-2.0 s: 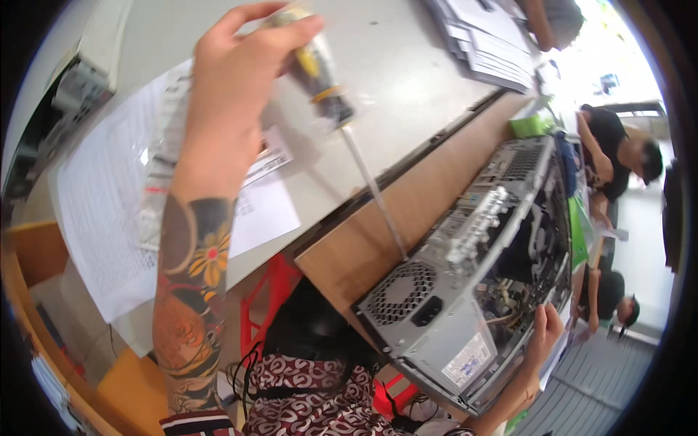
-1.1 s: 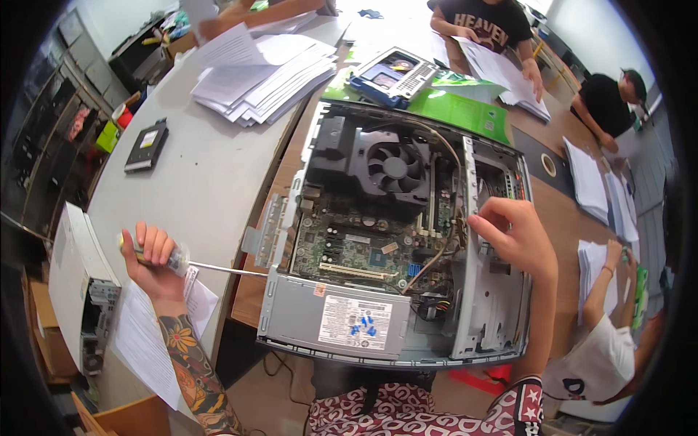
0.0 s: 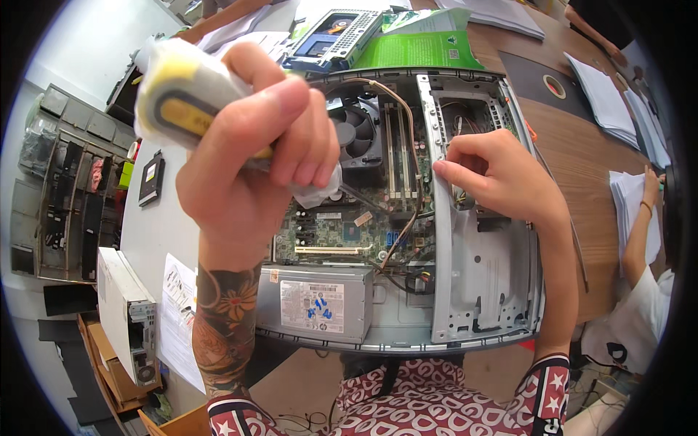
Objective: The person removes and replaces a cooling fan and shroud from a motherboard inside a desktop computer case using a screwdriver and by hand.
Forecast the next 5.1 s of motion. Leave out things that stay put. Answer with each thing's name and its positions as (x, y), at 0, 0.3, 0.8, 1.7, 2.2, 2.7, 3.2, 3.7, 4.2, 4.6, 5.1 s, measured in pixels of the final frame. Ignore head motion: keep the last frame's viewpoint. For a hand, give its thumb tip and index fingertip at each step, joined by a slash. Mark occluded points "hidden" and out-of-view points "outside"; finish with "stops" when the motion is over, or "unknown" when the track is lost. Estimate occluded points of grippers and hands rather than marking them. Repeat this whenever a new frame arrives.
yellow and gray screwdriver: (305, 174) (288, 173) (279, 159) (317, 183) (301, 134) (482, 19) (466, 31) (458, 35) (477, 38) stops
left hand: (275, 87)/(274, 111) (256, 103)/(259, 134) (189, 114)/(211, 142) (242, 165)/(250, 171) (83, 91)/outside (332, 220)/(330, 209) (328, 217)/(322, 207) (353, 190)/(349, 160) (343, 188)/(331, 165) (336, 179)/(326, 164) (336, 183)/(324, 162)
right hand: (443, 168)/(461, 179) (446, 168)/(463, 178) (448, 168)/(462, 176) (432, 190)/(457, 178) (314, 157)/(325, 151) (475, 27)/(463, 53) (464, 43)/(457, 66) (461, 50)/(449, 65) (465, 49)/(452, 69) stops

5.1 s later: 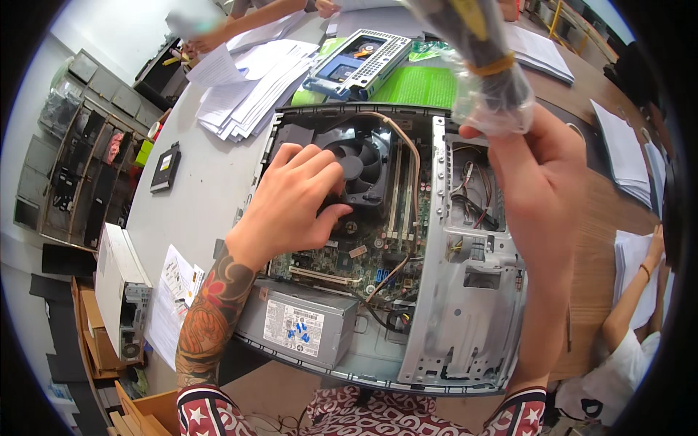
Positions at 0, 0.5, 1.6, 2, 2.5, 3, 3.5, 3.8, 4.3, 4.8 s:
yellow and gray screwdriver: (499, 98) (462, 91) (507, 93) (517, 94) (508, 95) (511, 98) (599, 144) (568, 255) hidden hidden
black plastic fan shroud: (291, 140) (291, 140) (291, 140) (291, 140) (291, 140) (291, 140) (291, 140) (291, 140) (308, 153) (309, 155)
left hand: (340, 213)/(330, 192) (381, 221)/(411, 142) (361, 214)/(398, 140) (366, 209)/(383, 148) (364, 210)/(379, 148) (366, 210)/(381, 144) (369, 208)/(386, 143) (376, 209)/(397, 133) (308, 154)/(310, 125) (284, 133)/(301, 122)
right hand: (483, 110)/(465, 122) (465, 113)/(452, 118) (491, 105)/(475, 124) (500, 105)/(485, 126) (492, 108)/(474, 122) (493, 110)/(477, 118) (597, 160)/(602, 138) (568, 270)/(575, 251) (575, 221)/(585, 187) (355, 215)/(340, 132)

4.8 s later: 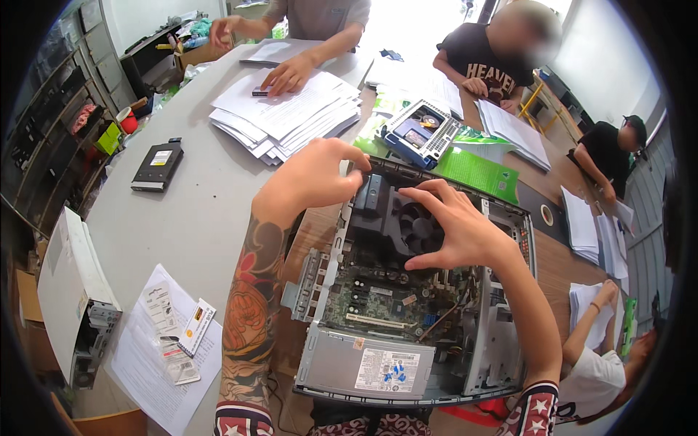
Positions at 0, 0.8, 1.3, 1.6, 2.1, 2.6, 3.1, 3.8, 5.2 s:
black plastic fan shroud: (372, 205) (363, 205) (365, 195) (350, 184) (342, 182) (335, 183) (338, 185) (347, 181) (346, 182)
left hand: (352, 176)/(364, 169) (352, 239)/(368, 170) (352, 228)/(360, 163) (330, 223)/(343, 151) (302, 165)/(295, 103) (322, 162)/(340, 129) (324, 161)/(340, 137) (335, 156)/(344, 134) (333, 161)/(338, 135)
right hand: (411, 268)/(406, 192) (402, 266)/(400, 195) (401, 267)/(397, 197) (400, 266)/(397, 196) (402, 268)/(400, 197) (403, 266)/(402, 197) (407, 267)/(404, 200) (409, 270)/(406, 200) (437, 223)/(452, 232)

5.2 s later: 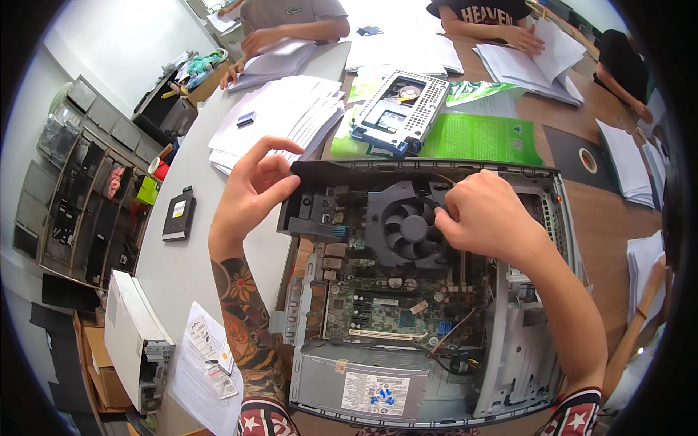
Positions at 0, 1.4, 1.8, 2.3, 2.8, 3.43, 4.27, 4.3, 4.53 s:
black plastic fan shroud: (317, 201) (359, 198) (343, 187) (315, 190) (310, 200) stops
left hand: (298, 184)/(299, 154) (307, 174)/(326, 151) (310, 180)/(332, 161) (313, 182)/(313, 151) (297, 190)/(292, 167) (287, 188)/(287, 159) (252, 153)/(259, 148) (248, 150)/(256, 147) (226, 153)/(237, 149)
right hand: (443, 214)/(467, 218) (369, 222)/(374, 172) (339, 207)/(328, 147) (292, 132)/(296, 115) (362, 219)/(355, 206) (350, 234)/(349, 224) (368, 250)/(375, 234) (368, 257)/(375, 239) (367, 240)/(378, 233)

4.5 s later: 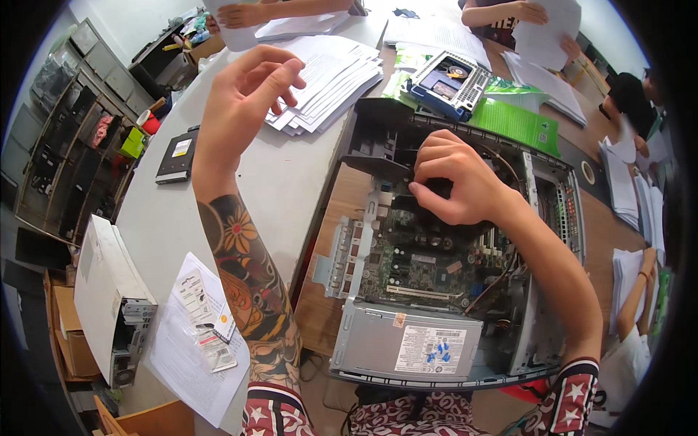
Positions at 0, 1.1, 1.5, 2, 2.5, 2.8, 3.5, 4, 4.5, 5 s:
left hand: (297, 65)/(302, 69) (322, 77)/(322, 80) (321, 82)/(321, 88) (318, 107)/(320, 114) (401, 127)/(405, 124) (475, 188)/(468, 145) (471, 216)/(460, 146) (444, 240)/(467, 142) (441, 234)/(468, 149) (441, 228)/(463, 154)
right hand: (416, 193)/(425, 189) (452, 236)/(432, 149) (450, 226)/(433, 138) (490, 206)/(489, 153) (489, 158)/(488, 157) (486, 161)/(484, 155) (487, 160)/(482, 152) (491, 159)/(484, 159) (481, 160)/(479, 158) (491, 153)/(480, 154)

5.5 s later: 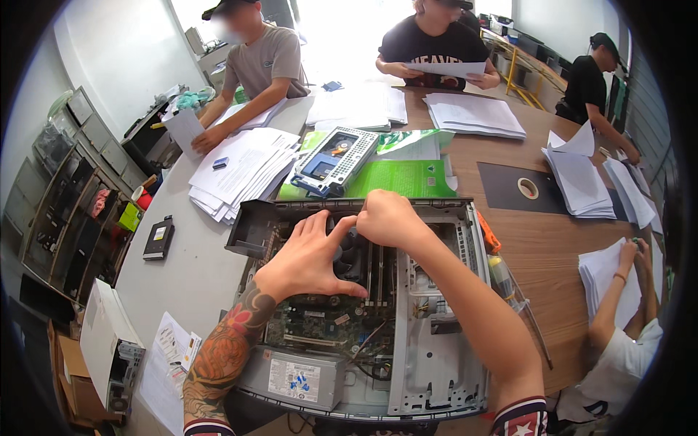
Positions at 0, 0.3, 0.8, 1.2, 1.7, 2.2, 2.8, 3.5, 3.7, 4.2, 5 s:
left hand: (362, 292)/(351, 217) (355, 289)/(350, 222) (351, 288)/(341, 230) (351, 293)/(342, 230) (356, 275)/(339, 234) (354, 280)/(340, 233) (353, 292)/(341, 226) (349, 289)/(338, 234) (347, 289)/(336, 236) (370, 293)/(366, 247) (361, 307)/(360, 299)
right hand: (353, 222)/(369, 221) (360, 220)/(372, 219) (364, 219)/(372, 220) (362, 220)/(373, 222) (350, 234)/(360, 225) (352, 233)/(363, 223) (357, 223)/(364, 223) (370, 211)/(379, 213) (368, 212)/(377, 215) (372, 209)/(376, 211) (373, 209)/(374, 211)

